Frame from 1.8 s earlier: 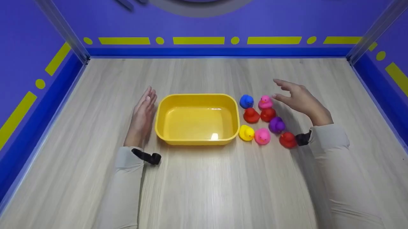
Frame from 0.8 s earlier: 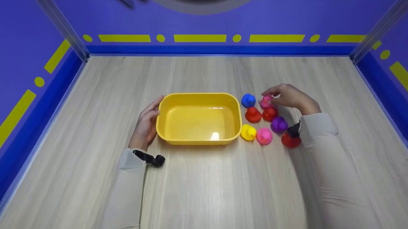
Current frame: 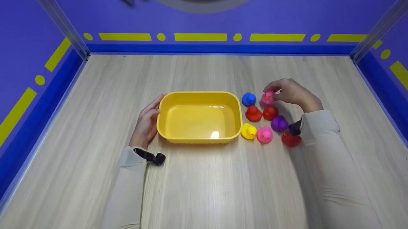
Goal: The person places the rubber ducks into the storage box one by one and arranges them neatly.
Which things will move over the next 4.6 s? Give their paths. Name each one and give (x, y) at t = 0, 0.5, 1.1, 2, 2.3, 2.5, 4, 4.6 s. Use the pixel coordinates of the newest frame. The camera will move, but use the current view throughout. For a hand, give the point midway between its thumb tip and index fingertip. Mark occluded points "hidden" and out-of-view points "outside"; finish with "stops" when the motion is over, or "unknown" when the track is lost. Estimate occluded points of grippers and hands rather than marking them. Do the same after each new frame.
pink rubber duck: (268, 98) (264, 94) (251, 89) (223, 92) (212, 95) (205, 98) (183, 111) (181, 113)
right hand: (269, 100) (265, 96) (252, 92) (224, 95) (213, 98) (207, 100) (184, 111) (184, 113)

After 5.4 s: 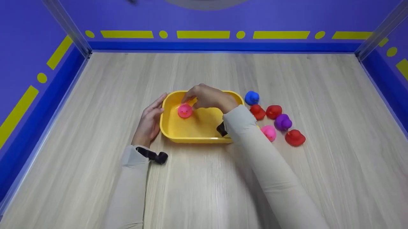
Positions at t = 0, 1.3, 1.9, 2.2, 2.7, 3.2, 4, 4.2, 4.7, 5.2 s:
right hand: (190, 109) (211, 99) (226, 94) (233, 94) (247, 96) (255, 99) (257, 102) (257, 102) (260, 104) (262, 100)

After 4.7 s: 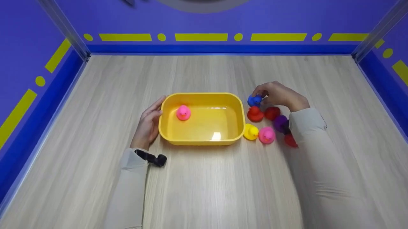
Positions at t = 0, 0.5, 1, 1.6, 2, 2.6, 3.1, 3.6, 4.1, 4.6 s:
blue rubber duck: (254, 101) (256, 100) (256, 96) (251, 93) (246, 92) (235, 95) (224, 97) (216, 100) (208, 104) (204, 107)
right hand: (258, 106) (261, 102) (259, 98) (253, 96) (249, 95) (238, 98) (227, 100) (218, 102) (210, 106) (205, 108)

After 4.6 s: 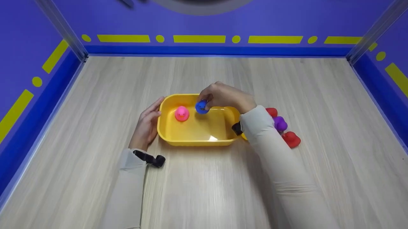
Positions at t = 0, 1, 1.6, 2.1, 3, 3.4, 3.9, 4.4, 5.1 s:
blue rubber duck: (202, 107) (198, 112) stops
right hand: (204, 109) (200, 113) (197, 115) (197, 115) (198, 111) (206, 106) (222, 102) (234, 104) (248, 109)

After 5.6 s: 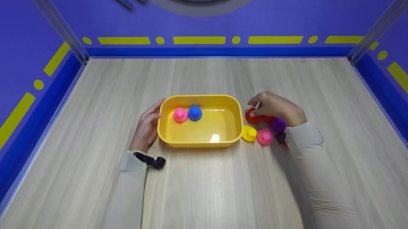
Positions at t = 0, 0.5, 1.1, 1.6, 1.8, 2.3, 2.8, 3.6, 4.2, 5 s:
red rubber duck: (253, 116) (253, 116) (251, 114) (250, 111) (251, 109) (248, 103) (243, 98) (228, 101) (220, 105) (212, 110)
right hand: (251, 114) (252, 117) (252, 116) (253, 115) (253, 114) (252, 107) (246, 103) (231, 105) (223, 108) (215, 113)

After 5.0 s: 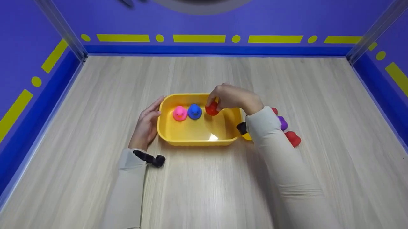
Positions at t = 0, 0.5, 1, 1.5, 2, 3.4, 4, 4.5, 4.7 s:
right hand: (215, 111) (213, 112) (213, 114) (212, 115) (211, 114) (239, 103) (256, 106) (265, 113) (267, 114)

